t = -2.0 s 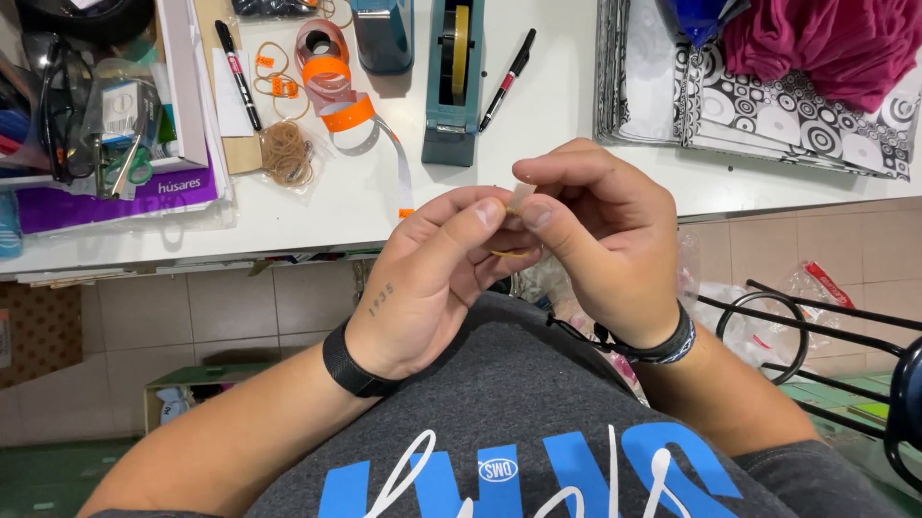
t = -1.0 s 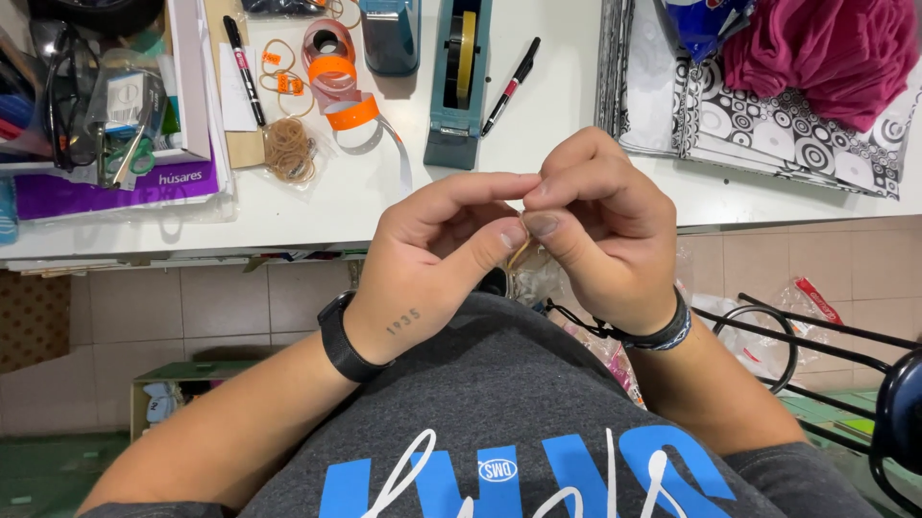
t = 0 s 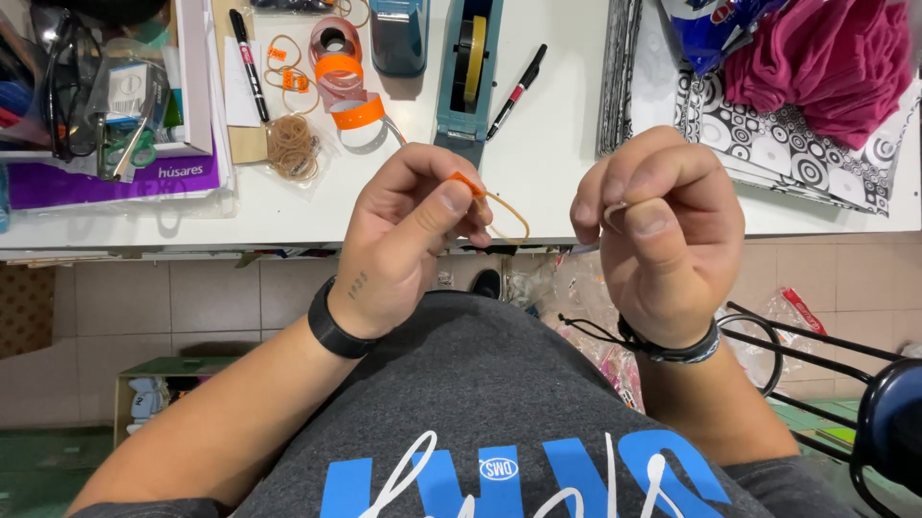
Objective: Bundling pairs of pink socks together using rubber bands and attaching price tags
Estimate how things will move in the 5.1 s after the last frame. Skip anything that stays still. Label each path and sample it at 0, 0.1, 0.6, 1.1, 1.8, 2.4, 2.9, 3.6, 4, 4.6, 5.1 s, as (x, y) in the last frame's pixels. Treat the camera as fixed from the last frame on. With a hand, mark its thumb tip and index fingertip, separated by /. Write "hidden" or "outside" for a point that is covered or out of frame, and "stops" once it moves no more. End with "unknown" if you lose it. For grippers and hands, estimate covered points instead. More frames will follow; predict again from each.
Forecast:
rubber band with orange price tag: (494, 209) (484, 208) (518, 253) (524, 258) (533, 257) (517, 220) (521, 198) (528, 204) stops
left hand: (461, 191)/(466, 190) (464, 199)/(475, 198) (493, 261)/(508, 255) (471, 224)/(523, 217) (523, 266)/(518, 271) (525, 248)/(529, 249) (529, 230)/(526, 236) (532, 239)/(546, 246) (529, 233)/(545, 243) (530, 236)/(543, 243) (540, 238)/(555, 240)
right hand: (646, 205)/(635, 201) (631, 203)/(621, 195) (533, 268)/(594, 173) (552, 263)/(613, 189) (547, 272)/(601, 187) (591, 253)/(615, 223) (573, 243)/(585, 228) (562, 229)/(560, 214) (555, 225)/(557, 219) (555, 219)/(556, 217) (560, 220)/(561, 218)

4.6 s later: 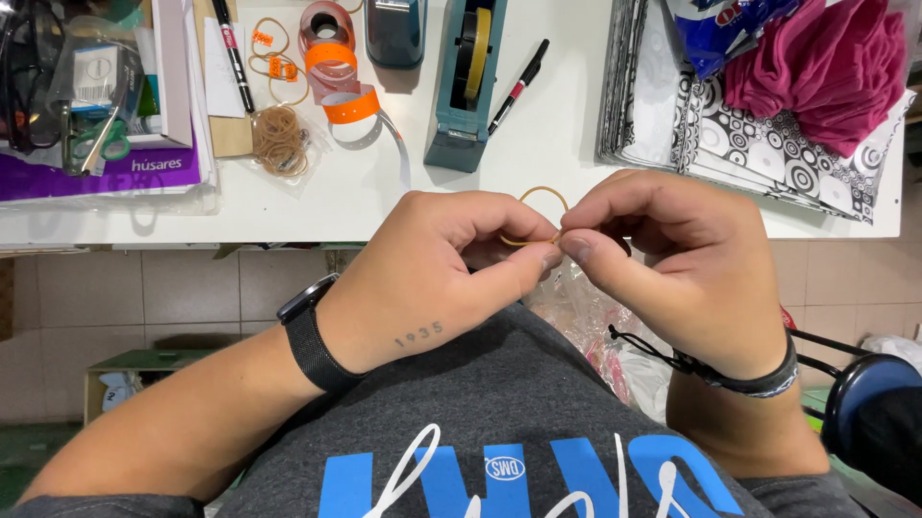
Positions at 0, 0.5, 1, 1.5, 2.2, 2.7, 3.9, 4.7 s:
rubber band with orange price tag: (539, 217) (542, 220) (542, 226) (552, 238) (582, 256) (598, 244) (612, 251) (604, 236)
left hand: (544, 255)/(557, 261) (555, 257)/(569, 258) (550, 262)/(559, 255) (568, 286)/(570, 263) (621, 291)/(593, 279) (633, 278)/(633, 267) (645, 272)/(610, 293) (647, 258)/(622, 277)
right hand: (568, 235)/(570, 233) (573, 235)/(574, 234) (594, 239)/(583, 227) (586, 274)/(592, 287) (629, 289)/(637, 300) (631, 282)/(638, 293) (646, 291)/(627, 279) (635, 278)/(641, 275)

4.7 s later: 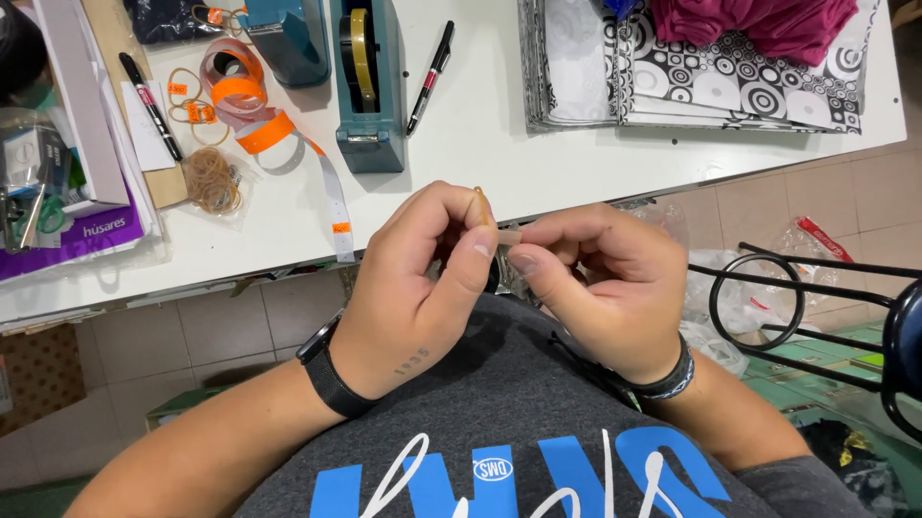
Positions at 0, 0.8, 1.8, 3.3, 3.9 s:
bunch of pink socks: (749, 24) (749, 24) (749, 24) (749, 24) outside
rubber band with orange price tag: (486, 213) (519, 221) (587, 198) (550, 168) (550, 168)
left hand: (485, 231)/(480, 254) (523, 236)/(516, 250) (592, 188)/(597, 195) outside outside
right hand: (520, 250)/(528, 246) (555, 248)/(545, 259) (621, 179)/(610, 167) (872, 7)/(875, 9) outside

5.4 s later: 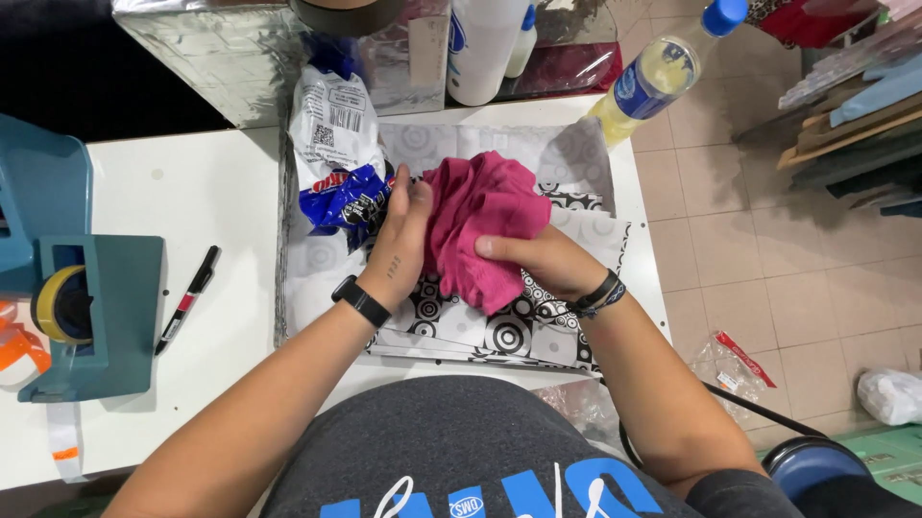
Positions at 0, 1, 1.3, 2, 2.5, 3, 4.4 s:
bunch of pink socks: (480, 227) (464, 277) (467, 289) (484, 331) (481, 306) (494, 333) outside
left hand: (426, 172)/(407, 166) (473, 307)/(430, 218) (425, 315)/(441, 229) (426, 416)/(460, 237) (369, 351)/(436, 235) (294, 394)/(295, 386) outside
right hand: (463, 243)/(457, 214) (470, 315)/(457, 278) (445, 289)/(430, 263) (453, 280)/(429, 238) (447, 336)/(412, 305) (450, 379)/(410, 355) outside

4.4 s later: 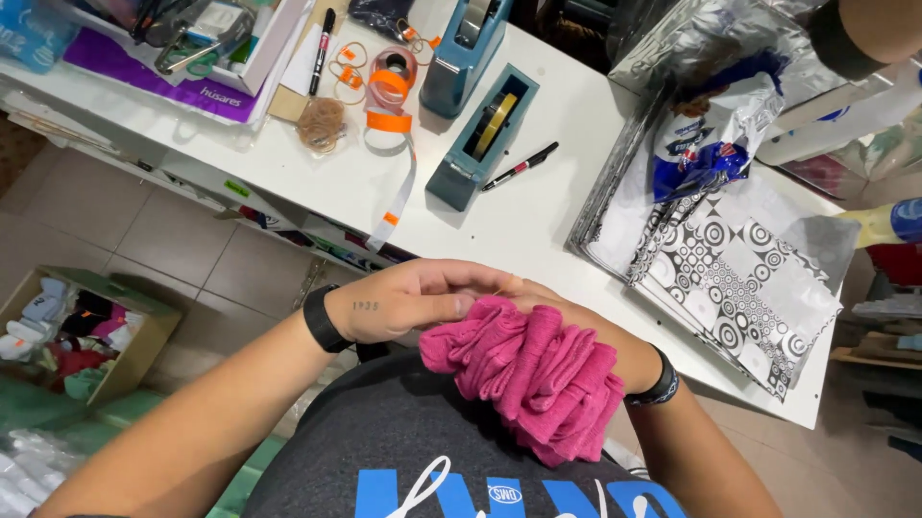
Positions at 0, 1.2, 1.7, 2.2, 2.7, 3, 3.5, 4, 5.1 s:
bunch of pink socks: (524, 374) (571, 387) (602, 308) (622, 218) (560, 283) (537, 294) (546, 304) (548, 309) (592, 300)
rubber band with orange price tag: hidden (565, 351) (659, 338) (699, 275) (594, 310) (569, 308) (579, 300) (592, 299) (631, 308)
left hand: (469, 300)/(510, 283) (553, 372)/(552, 312) (624, 364)/(597, 260) (645, 314)/(593, 176) (588, 299)/(529, 218) (543, 306)/(534, 267) (561, 317)/(555, 280) (570, 323)/(569, 290) (632, 287)/(589, 242)
right hand: (515, 346)/(479, 312) (558, 361)/(531, 312) (575, 322)/(582, 260) (592, 218)/(609, 178) (555, 300)/(547, 246) (575, 304)/(561, 255) (593, 317)/(586, 267) (594, 336)/(607, 295) (629, 307)/(629, 312)

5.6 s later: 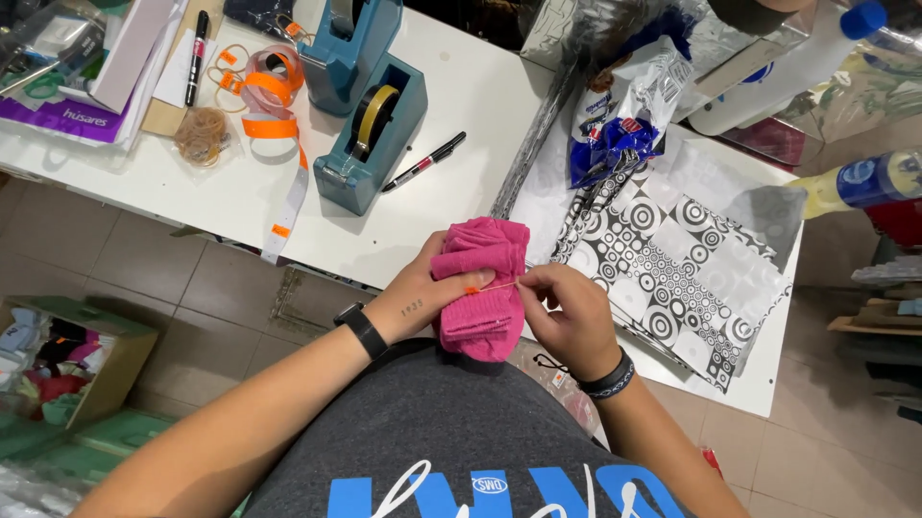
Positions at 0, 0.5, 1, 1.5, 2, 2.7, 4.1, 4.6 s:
bunch of pink socks: (480, 288) (486, 280) (507, 273) (483, 264) (470, 251) (461, 242) (457, 264) (482, 329)
rubber band with orange price tag: (483, 289) (488, 280) (509, 290) (480, 276) (457, 278) hidden (465, 263) (493, 324)
left hand: (495, 277)/(474, 237) (486, 275)/(468, 230) (452, 249)/(440, 206) (446, 251)/(452, 244) (489, 320)/(433, 221) (467, 312)/(434, 247) (459, 287)/(448, 239) (482, 267)/(499, 295)
right hand: (521, 285)/(522, 279) (519, 284)/(520, 280) (550, 247)/(524, 278) (510, 273)/(494, 320) (488, 297)/(485, 286) (466, 279)/(482, 294) (486, 278)/(509, 186) (508, 341)/(491, 265)

